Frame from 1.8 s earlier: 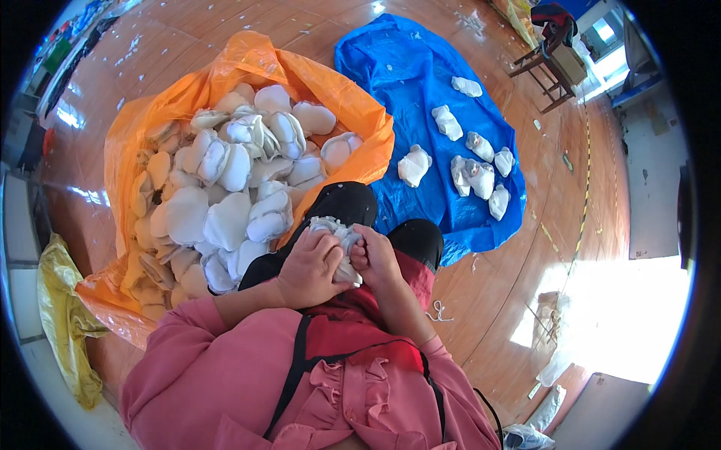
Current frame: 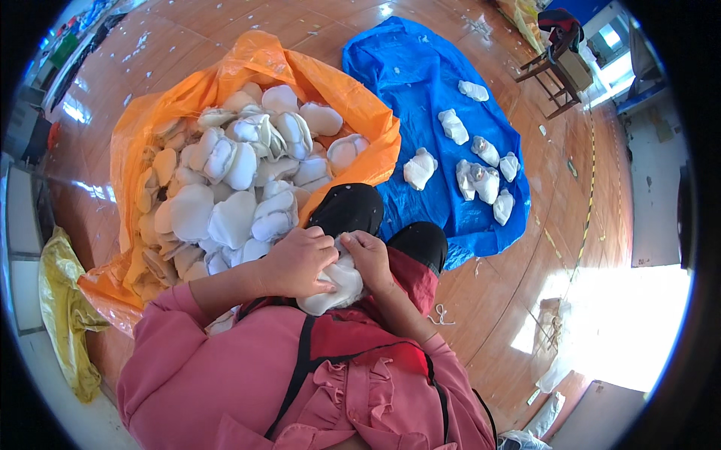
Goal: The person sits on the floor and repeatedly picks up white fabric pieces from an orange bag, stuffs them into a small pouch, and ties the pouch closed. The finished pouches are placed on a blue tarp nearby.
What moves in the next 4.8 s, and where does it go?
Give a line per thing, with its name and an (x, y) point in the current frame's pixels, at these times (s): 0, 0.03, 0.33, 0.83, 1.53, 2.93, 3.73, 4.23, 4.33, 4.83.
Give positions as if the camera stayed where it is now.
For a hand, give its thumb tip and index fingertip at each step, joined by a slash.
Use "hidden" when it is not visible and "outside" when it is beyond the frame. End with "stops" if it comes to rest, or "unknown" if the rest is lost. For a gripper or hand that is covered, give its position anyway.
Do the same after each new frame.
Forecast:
white fabric pouch: (336, 283) (336, 284) (334, 283) (329, 277) (342, 284) (332, 271) (329, 271) (324, 272) (322, 273) (321, 279)
left hand: (332, 285)/(328, 265) (331, 286)/(326, 267) (324, 288)/(326, 276) (311, 279)/(316, 268) (327, 290)/(333, 263) (324, 277)/(325, 242) (335, 279)/(320, 234) (315, 242)/(326, 234) (316, 238)/(330, 238) (317, 249)/(333, 242)
right hand: (342, 236)/(339, 244) (342, 236)/(339, 245) (348, 238)/(342, 248) (352, 247)/(342, 251) (357, 239)/(345, 247) (343, 220)/(339, 235) (355, 241)/(337, 233) (373, 249)/(342, 237) (377, 247)/(346, 237) (365, 274)/(343, 240)

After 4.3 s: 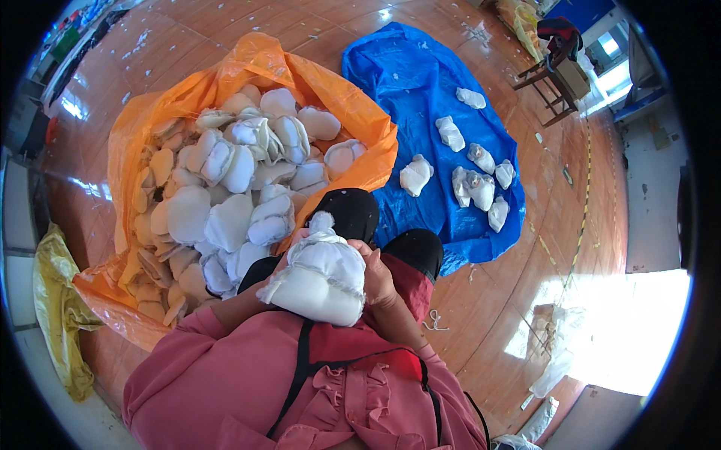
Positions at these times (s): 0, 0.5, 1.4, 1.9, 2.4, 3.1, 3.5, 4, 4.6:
white fabric pouch: (319, 278) (318, 284) (316, 292) (318, 292) (321, 289) (310, 280) (310, 281) (310, 288) (296, 301)
left hand: (312, 243)/(327, 243) (314, 254)/(329, 247) (320, 287)/(318, 254) (321, 288)/(315, 256) (321, 290)/(308, 257) (289, 273)/(302, 257) (311, 275)/(306, 255) (304, 285)/(300, 263) (308, 297)/(295, 274)
right hand: (374, 253)/(343, 243) (362, 279)/(340, 245) (348, 294)/(331, 264) (328, 290)/(328, 268) (348, 288)/(343, 264) (321, 274)/(330, 263) (322, 269)/(332, 264) (328, 297)/(325, 281) (317, 298)/(314, 290)

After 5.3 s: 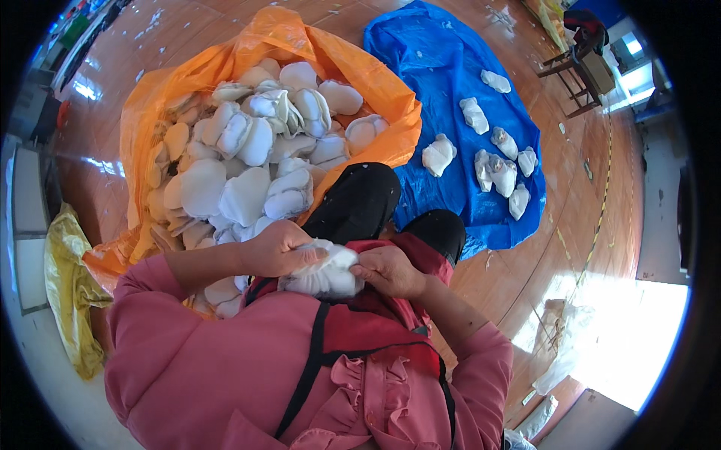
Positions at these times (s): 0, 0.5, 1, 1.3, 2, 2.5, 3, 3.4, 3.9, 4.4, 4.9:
white fabric pouch: (324, 271) (338, 281) (335, 280) (336, 275) (340, 273) (346, 278) (339, 270) (334, 275) (331, 274) (328, 277) (333, 281)
left hand: (323, 259)/(289, 259) (327, 287)/(299, 270) (329, 275)/(302, 261) (326, 260)/(299, 253) (331, 250)/(312, 251) (341, 259)/(326, 251) (330, 229)/(322, 230) (324, 244)/(316, 243) (325, 256)/(330, 244) (327, 260)/(331, 256) (327, 267)/(340, 260)
right hand: (355, 272)/(359, 274) (361, 275)/(346, 264) (351, 283)/(357, 288) (352, 274)/(362, 284) (372, 268)/(372, 272) (351, 278)/(354, 258) (340, 255)/(355, 253) (343, 276)/(356, 274) (340, 278)/(352, 272) (338, 280)/(351, 274) (341, 281)/(350, 268)

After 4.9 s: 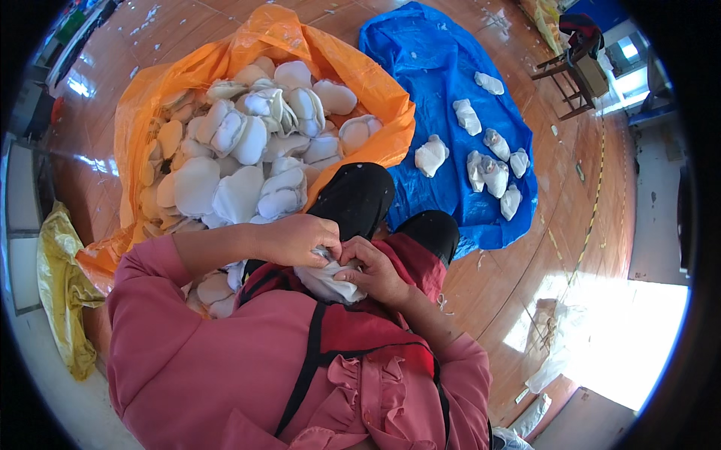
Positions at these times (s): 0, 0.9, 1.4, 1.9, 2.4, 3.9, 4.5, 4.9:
left hand: (321, 266)/(334, 259) (324, 267)/(332, 263) (333, 267)/(338, 263) (327, 255)/(323, 250) (316, 267)/(327, 256) (318, 269)/(312, 266) (318, 284)/(308, 273) (327, 286)/(319, 266)
right hand: (335, 280)/(344, 267) (346, 269)/(347, 264) (344, 270)/(344, 269) (343, 272)/(351, 272) (340, 277)/(349, 278) (332, 270)/(333, 270) (350, 284)/(354, 284) (348, 279)/(354, 278)

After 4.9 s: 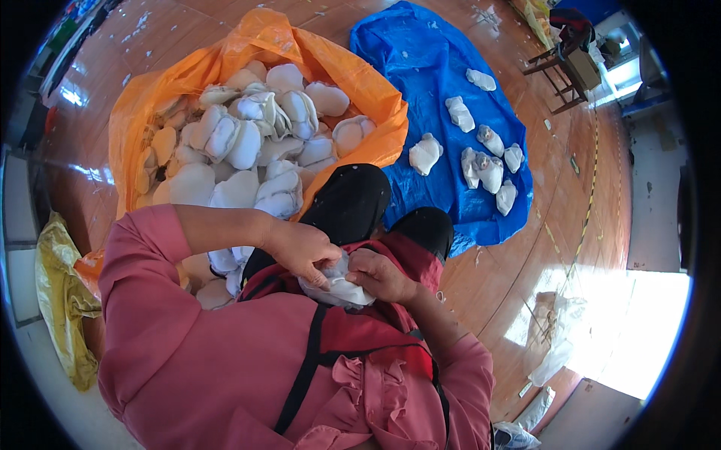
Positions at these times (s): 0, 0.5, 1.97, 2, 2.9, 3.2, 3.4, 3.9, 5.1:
white fabric pouch: (339, 286) (338, 293) (332, 278) (332, 279) (347, 285) (348, 282) (350, 274) (362, 266) (366, 239)
left hand: (326, 288)/(317, 268) (332, 295)/(318, 275) (328, 260)/(318, 275) (328, 260)/(318, 276) (332, 298)/(302, 286) (330, 302)/(302, 294) (321, 260)/(306, 257) (341, 296)/(364, 248) (343, 263)/(358, 240)
right hand: (347, 280)/(353, 279) (345, 284)/(349, 281) (362, 291)/(371, 290) (363, 292)/(372, 292) (353, 278)/(359, 276) (368, 271)/(372, 273) (378, 267)/(379, 273) (375, 252)/(372, 246) (382, 255)/(389, 253)

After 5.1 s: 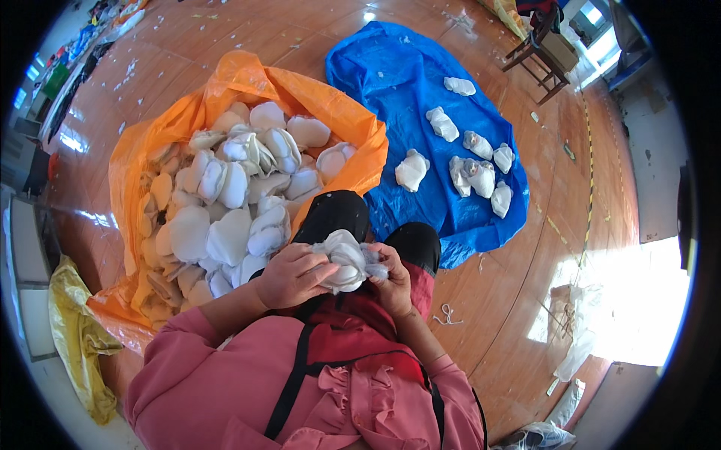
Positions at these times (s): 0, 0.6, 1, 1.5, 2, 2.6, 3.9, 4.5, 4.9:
white fabric pouch: (347, 262) (333, 290) (335, 300) (349, 286) (346, 264) (347, 273) (340, 286) (337, 290) (340, 293)
left hand: (327, 287)/(336, 264) (331, 294)/(344, 264) (328, 308)/(342, 279) (344, 285)/(340, 270) (344, 268)/(337, 244) (344, 273)/(348, 254) (341, 280)/(339, 266) (335, 280)/(337, 269) (341, 286)/(337, 277)
right hand: (366, 276)/(373, 272) (364, 290)/(369, 285) (361, 294)/(365, 291) (364, 253)/(365, 255) (358, 229)/(354, 229) (351, 280)/(363, 257) (342, 292)/(354, 273) (340, 286)/(351, 270) (345, 291)/(354, 278)

